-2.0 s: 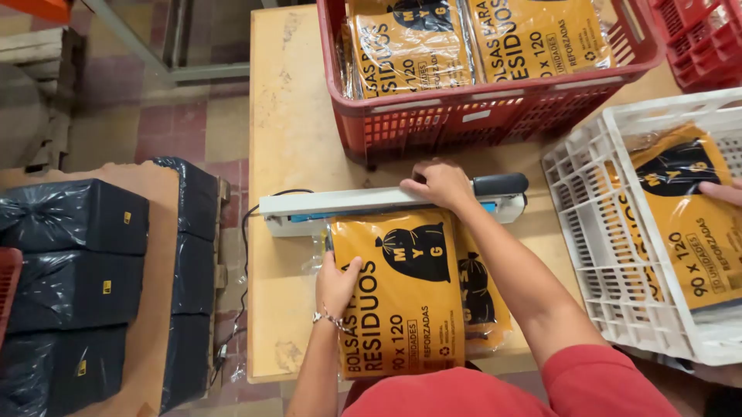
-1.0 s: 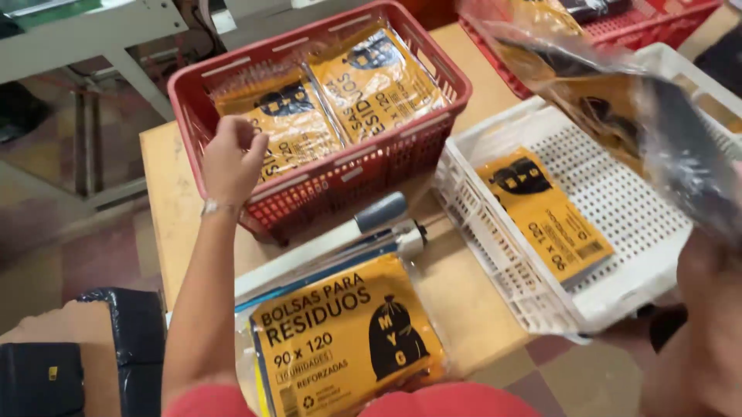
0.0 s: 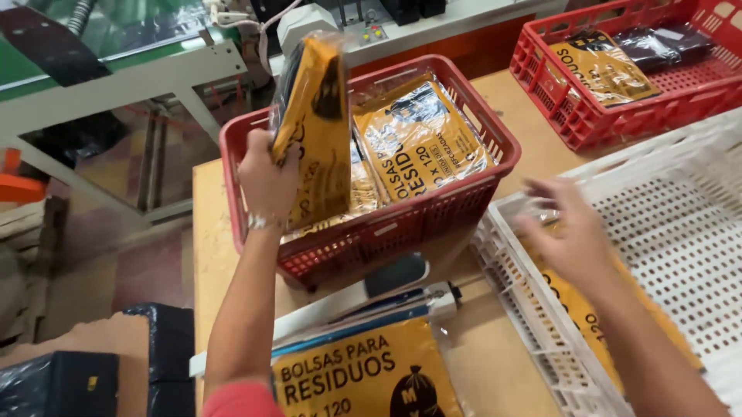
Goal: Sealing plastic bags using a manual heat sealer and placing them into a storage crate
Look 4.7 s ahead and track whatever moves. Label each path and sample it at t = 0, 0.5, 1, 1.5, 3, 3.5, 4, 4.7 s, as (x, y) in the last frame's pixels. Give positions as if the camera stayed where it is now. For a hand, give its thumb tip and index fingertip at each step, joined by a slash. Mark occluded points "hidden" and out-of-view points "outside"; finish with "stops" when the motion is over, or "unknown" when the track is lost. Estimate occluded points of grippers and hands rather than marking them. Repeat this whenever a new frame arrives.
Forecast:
white manual heat sealer with gray handle: (330, 310) (330, 310) (330, 310) (330, 310) (338, 314) (342, 319) (344, 317) (335, 294)
yellow pack of trash bags: (315, 137) outside (370, 416) (361, 415) (356, 413) (349, 414) (349, 415) outside
left hand: (293, 143)/(276, 152) (246, 411)/(244, 395) (282, 344)/(286, 350) (272, 341)/(275, 344) (277, 355)/(271, 360) (305, 383)/(299, 392) (307, 387)/(297, 395) (304, 395)/(295, 391)
right hand: (518, 218)/(528, 180) (379, 365)/(380, 334) (388, 315)/(387, 313) (393, 295)/(388, 294) (331, 302)/(352, 291) (334, 305)/(354, 290) (333, 304)/(354, 289) (362, 311)/(352, 298)

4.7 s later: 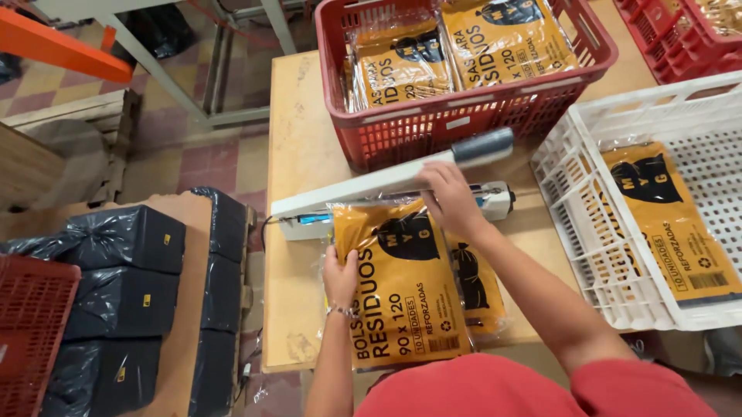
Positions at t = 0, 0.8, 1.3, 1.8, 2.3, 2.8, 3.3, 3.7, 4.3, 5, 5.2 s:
white manual heat sealer with gray handle: (392, 188) (397, 194) (397, 194) (397, 194) (397, 194) (397, 194) (397, 194) (397, 194) (397, 194) (386, 205) (387, 207)
yellow pack of trash bags: (400, 281) (553, 239) (646, 213) (656, 212) stops
yellow pack of trash bags: (507, 41) (507, 41) (500, 49) (508, 38) (471, 19) (394, 292) (393, 290) (396, 287) (394, 279) (393, 283) (390, 278)
left hand: (360, 252)/(351, 250) (443, 67)/(434, 67) (461, 53)/(442, 63) (470, 27)/(466, 19) (389, 94)/(370, 89) (324, 276)/(326, 268) (329, 225)/(329, 231) (331, 236)/(331, 236) (329, 220)/(326, 216) (323, 227)/(318, 230) (338, 242)/(330, 245)

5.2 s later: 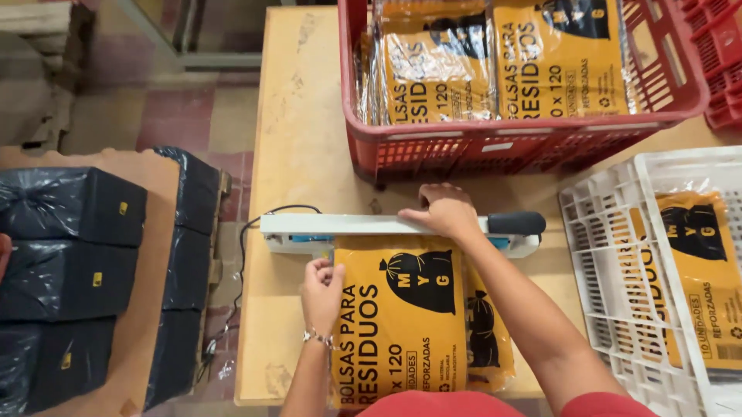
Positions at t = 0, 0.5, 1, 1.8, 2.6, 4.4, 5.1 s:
yellow pack of trash bags: (400, 321) (398, 319) (396, 324) (399, 329) outside (712, 296) (712, 296)
yellow pack of trash bags: (435, 70) (435, 70) (435, 70) (435, 70) (435, 70) (404, 330) (397, 322)
left hand: (341, 267)/(330, 266) (359, 284)/(345, 277) (360, 286)/(346, 282) (364, 294)/(353, 285) (478, 83)/(462, 79) (326, 332)/(329, 325) (331, 242)/(334, 250)
right hand: (400, 214)/(424, 209) (399, 217)/(427, 211) (398, 215)/(423, 213) (445, 268)/(455, 237) outside (480, 331)/(467, 310) (439, 238)/(442, 231)

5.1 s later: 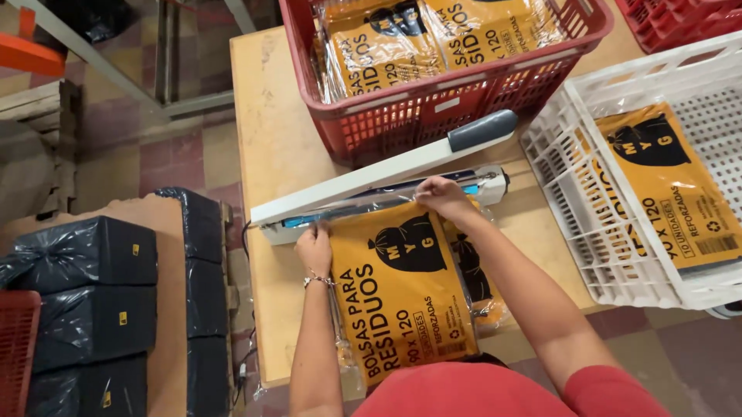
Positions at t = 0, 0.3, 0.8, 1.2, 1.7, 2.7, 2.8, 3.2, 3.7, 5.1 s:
white manual heat sealer with gray handle: (383, 185) (383, 185) (383, 185) (383, 185) (383, 185) (377, 192) (376, 196) (376, 201) (376, 201) (387, 180)
left hand: (322, 224)/(327, 231) (353, 239)/(346, 230) (428, 278)/(419, 242) (386, 257)/(374, 235) (321, 235)/(318, 233) (318, 223)/(311, 231) (318, 223)/(311, 233) (331, 242)/(321, 244) (357, 255)/(342, 262) (349, 278)/(342, 275)
right hand: (415, 197)/(417, 192) (418, 206)/(421, 210) (423, 203)/(425, 200) (425, 202)/(429, 199) (439, 200)/(441, 199) (374, 170)/(395, 170) (377, 176)/(396, 178) (377, 184)/(395, 182) (380, 187)/(396, 183) (438, 225)/(441, 187)

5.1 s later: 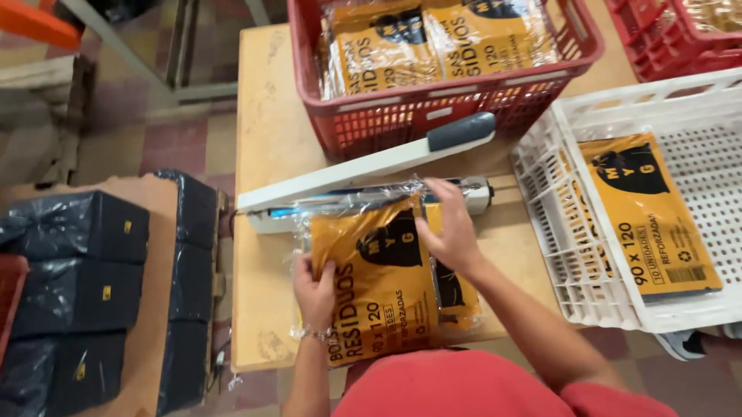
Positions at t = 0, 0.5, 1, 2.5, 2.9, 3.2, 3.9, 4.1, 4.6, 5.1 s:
yellow pack of trash bags: (373, 280) (482, 219) (719, 196) (633, 200) stops
yellow pack of trash bags: (487, 35) (487, 35) (487, 35) (419, 158) (380, 286) (382, 282) (382, 277) stops
left hand: (329, 263)/(322, 259) (393, 166)/(391, 163) (393, 67)/(374, 61) (340, 183)/(322, 144) (314, 240)/(316, 237) (315, 216)/(319, 220) (316, 219)/(310, 220) (313, 225)/(306, 226) (305, 214)/(311, 202) (305, 208)/(297, 209)
right hand: (417, 219)/(423, 182) (588, 260)/(619, 283) outside (472, 142)/(496, 94) (413, 223)/(408, 212) (426, 187)/(423, 190) (425, 195)/(423, 192) (428, 195)/(430, 191) (415, 185)/(411, 184) (352, 142)/(357, 140)

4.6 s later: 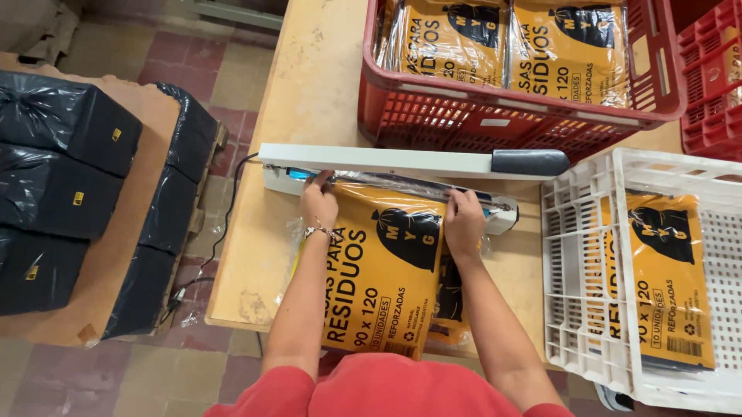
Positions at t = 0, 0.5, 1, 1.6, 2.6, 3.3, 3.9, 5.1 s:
white manual heat sealer with gray handle: (403, 170) (402, 170) (388, 184) (389, 181) (395, 181) (445, 181) stops
yellow pack of trash bags: (383, 272) (382, 273) (376, 275) (376, 263) (378, 270) (406, 273) outside hidden
yellow pack of trash bags: (452, 42) (452, 42) (452, 42) (452, 42) (452, 42) (452, 42) (452, 42) outside
left hand: (325, 189)/(335, 178) (324, 182)/(316, 181) (329, 192)/(319, 193) (353, 228)/(339, 227) (349, 222)/(338, 222) (364, 251)/(362, 236) (493, 53)/(487, 62) (624, 53)/(576, 0)
right hand: (450, 196)/(446, 193) (413, 136)/(419, 136) (401, 171)/(412, 168) (405, 173)/(416, 169) (404, 167)/(418, 172) (442, 290)/(444, 271) outside outside

